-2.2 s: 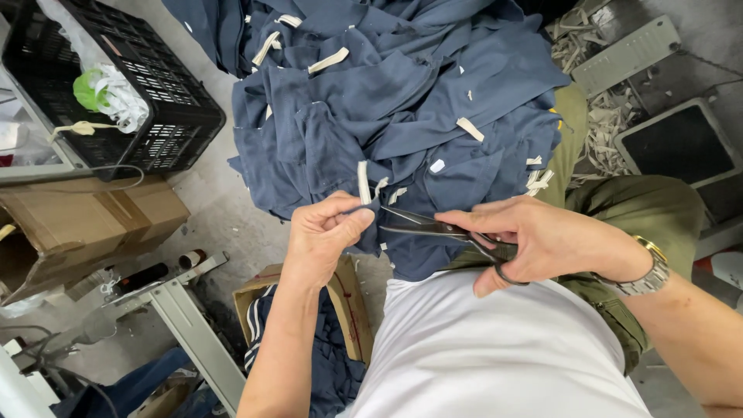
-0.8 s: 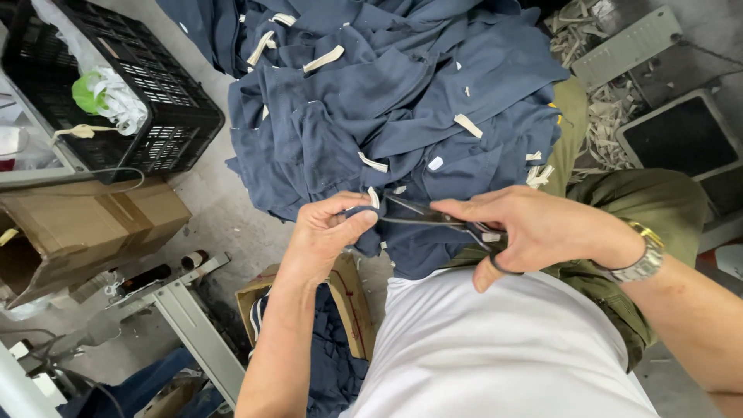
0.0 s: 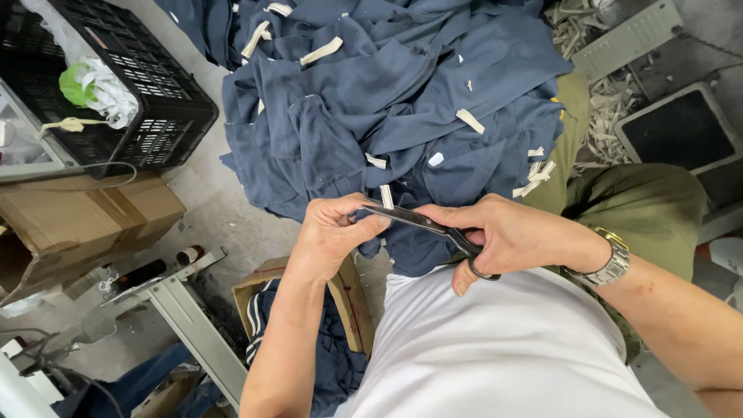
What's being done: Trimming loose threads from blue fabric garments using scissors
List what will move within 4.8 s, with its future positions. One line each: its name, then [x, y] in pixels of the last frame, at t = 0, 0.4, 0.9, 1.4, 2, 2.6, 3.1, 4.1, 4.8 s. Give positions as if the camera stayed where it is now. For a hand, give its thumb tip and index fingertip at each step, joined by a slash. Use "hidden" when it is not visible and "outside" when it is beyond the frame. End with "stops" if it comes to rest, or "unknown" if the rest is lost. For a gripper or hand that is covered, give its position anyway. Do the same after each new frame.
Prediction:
black-handled metal scissors: [434, 226] [431, 225] [460, 131] [401, 157] [429, 152] [444, 211] [447, 218] [452, 206] [440, 206]
left hand: [387, 220]/[388, 220] [383, 223]/[382, 224] [298, 143]/[299, 127] [364, 193]/[366, 193] [388, 193]/[387, 183] [401, 210]/[400, 196] [400, 209]/[400, 209] [384, 197]/[392, 189] [397, 194]/[405, 192]
right hand: [455, 294]/[411, 213] [445, 286]/[407, 206] [439, 172]/[447, 134] [419, 199]/[397, 174] [423, 206]/[411, 142] [471, 287]/[427, 191] [464, 283]/[421, 200] [472, 283]/[423, 188] [452, 278]/[416, 184]

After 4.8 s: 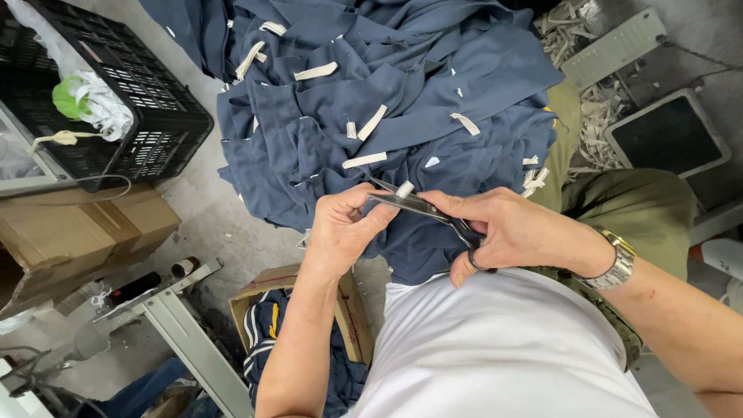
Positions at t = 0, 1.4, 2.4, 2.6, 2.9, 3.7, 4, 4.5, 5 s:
black-handled metal scissors: [439, 215] [545, 143] [476, 160] [544, 152] [512, 164] [543, 108] [572, 125] [584, 136] [538, 101]
pile of blue garments with white tabs: [385, 128] [395, 120] [412, 112] [400, 117] [389, 116] [415, 104] [395, 114] [402, 108] [410, 99]
left hand: [396, 204]/[404, 201] [440, 197]/[445, 177] [457, 211]/[450, 170] [319, 128]/[343, 121] [312, 88]/[309, 63] [453, 200]/[432, 208] [422, 258]/[453, 224] [458, 192]/[462, 184] [464, 175]/[478, 142]
right hand: [452, 285]/[414, 193] [520, 176]/[534, 143] [461, 218]/[465, 158] [511, 172]/[535, 120] [503, 204]/[522, 162] [515, 163]/[536, 162] [544, 160]/[563, 162] [565, 197]/[570, 130] [498, 160]/[512, 118]

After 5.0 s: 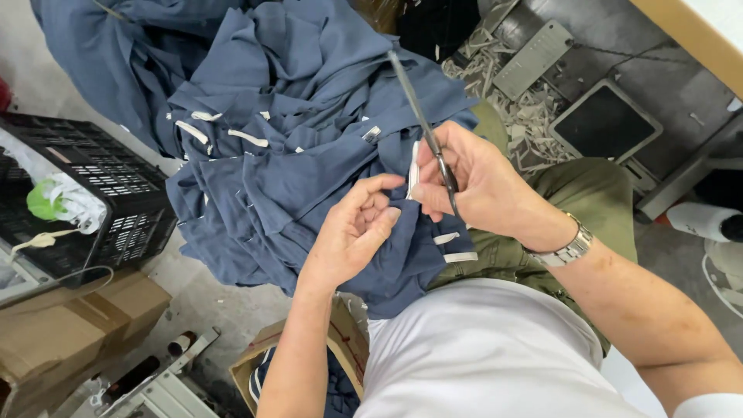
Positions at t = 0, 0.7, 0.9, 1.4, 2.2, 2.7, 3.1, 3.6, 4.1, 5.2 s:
black-handled metal scissors: [432, 142] [442, 132] [488, 208] [467, 214] [477, 188] [476, 209] [461, 211] [461, 214] [501, 172] [433, 186]
pile of blue garments with white tabs: [327, 160] [332, 159] [328, 158] [334, 159] [343, 151] [345, 153] [348, 152] [350, 151] [346, 151] [347, 162]
left hand: [393, 212]/[397, 182] [404, 203]/[407, 193] [399, 199]/[406, 189] [417, 210]/[422, 203] [414, 214]/[415, 201] [398, 195]/[400, 184] [411, 206]/[415, 200] [417, 206]/[418, 214] [297, 131]/[300, 121] [372, 198]/[387, 202]
right hand: [412, 196]/[416, 159] [439, 208]/[432, 126] [514, 292]/[469, 191] [496, 279]/[439, 199] [482, 252]/[461, 164] [491, 279]/[452, 191] [480, 286]/[432, 195] [480, 273]/[435, 202] [487, 216]/[493, 167] [443, 231]/[432, 208]

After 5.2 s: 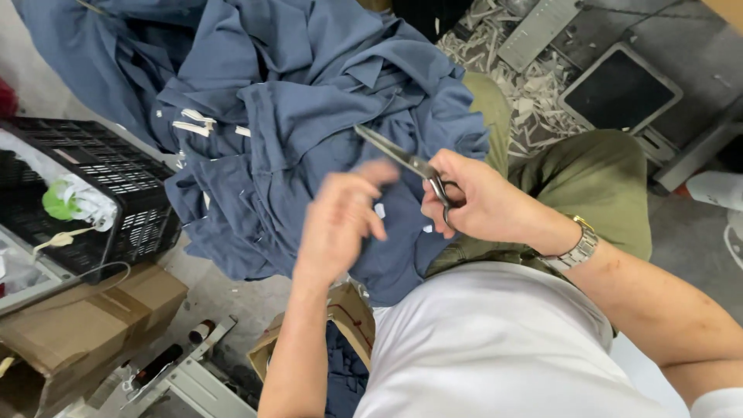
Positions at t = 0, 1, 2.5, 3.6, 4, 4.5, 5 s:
black-handled metal scissors: [425, 171] [462, 216] [440, 228] [433, 220] [434, 223] [440, 230] [438, 230]
left hand: [359, 187]/[375, 190] [383, 204]/[393, 194] [396, 221]/[400, 226] [380, 220]/[390, 215] [389, 221]/[399, 219] [394, 225]/[395, 236] [401, 234]/[398, 240]
right hand: [438, 216]/[425, 193] [488, 283]/[440, 195] [456, 289]/[417, 212] [463, 295]/[409, 205] [471, 270]/[407, 208] [468, 293]/[411, 222] [449, 294]/[413, 210]

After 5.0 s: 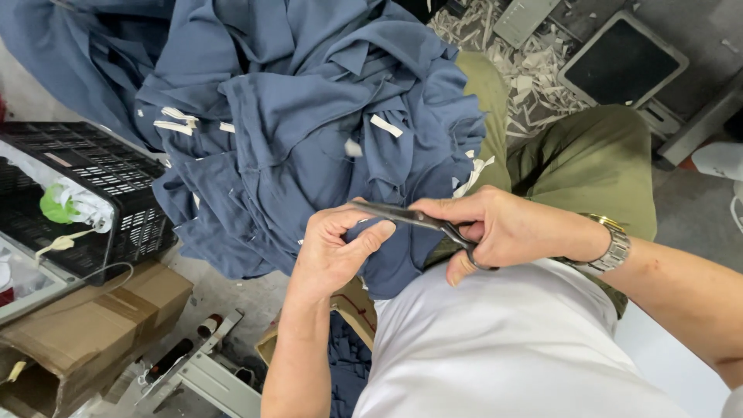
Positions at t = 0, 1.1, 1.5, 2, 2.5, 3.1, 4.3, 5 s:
black-handled metal scissors: [430, 221] [504, 145] [465, 215] [443, 202] [451, 201] [445, 206] [445, 201] [443, 197]
left hand: [391, 227]/[389, 233] [390, 204]/[393, 201] [371, 198]/[362, 175] [360, 198]/[354, 178] [385, 204]/[385, 190] [395, 202]/[398, 202] [350, 191]/[350, 182] [381, 206]/[371, 180]
right hand: [443, 287]/[403, 202] [494, 199]/[497, 140] [490, 287]/[445, 199] [470, 269]/[422, 188] [473, 266]/[429, 188] [471, 272]/[416, 196] [464, 269]/[422, 185] [464, 266]/[427, 184]

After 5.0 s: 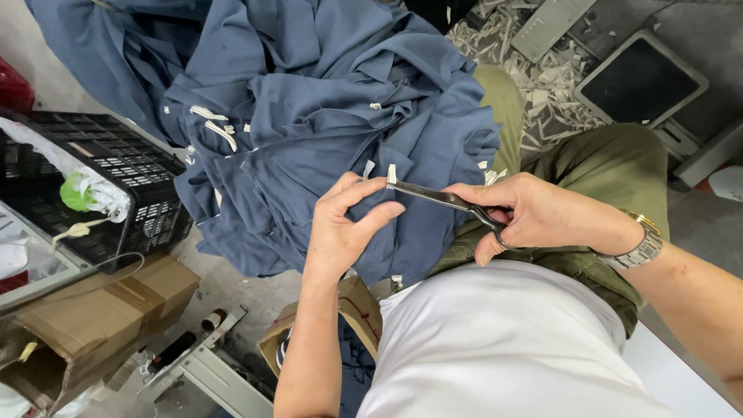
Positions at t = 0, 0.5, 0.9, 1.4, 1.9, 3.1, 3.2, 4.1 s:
black-handled metal scissors: [460, 203] [449, 205] [445, 207] [451, 215] [540, 132] [431, 117] [427, 131] [573, 116]
pile of blue garments with white tabs: [339, 144] [337, 143] [338, 143] [347, 140] [349, 136] [325, 170] [329, 190] [359, 197]
left hand: [398, 209]/[390, 183] [402, 202]/[405, 195] [412, 200]/[411, 203] [415, 211]/[415, 213] [303, 130]/[301, 124] [285, 182]/[273, 164] [266, 197]/[268, 184] [322, 196]/[325, 205]
right hand: [476, 272]/[444, 190] [463, 273]/[426, 185] [463, 281]/[426, 190] [464, 281]/[428, 199] [525, 174]/[538, 115] [378, 183]/[397, 152] [382, 203]/[415, 175] [533, 174]/[557, 133]

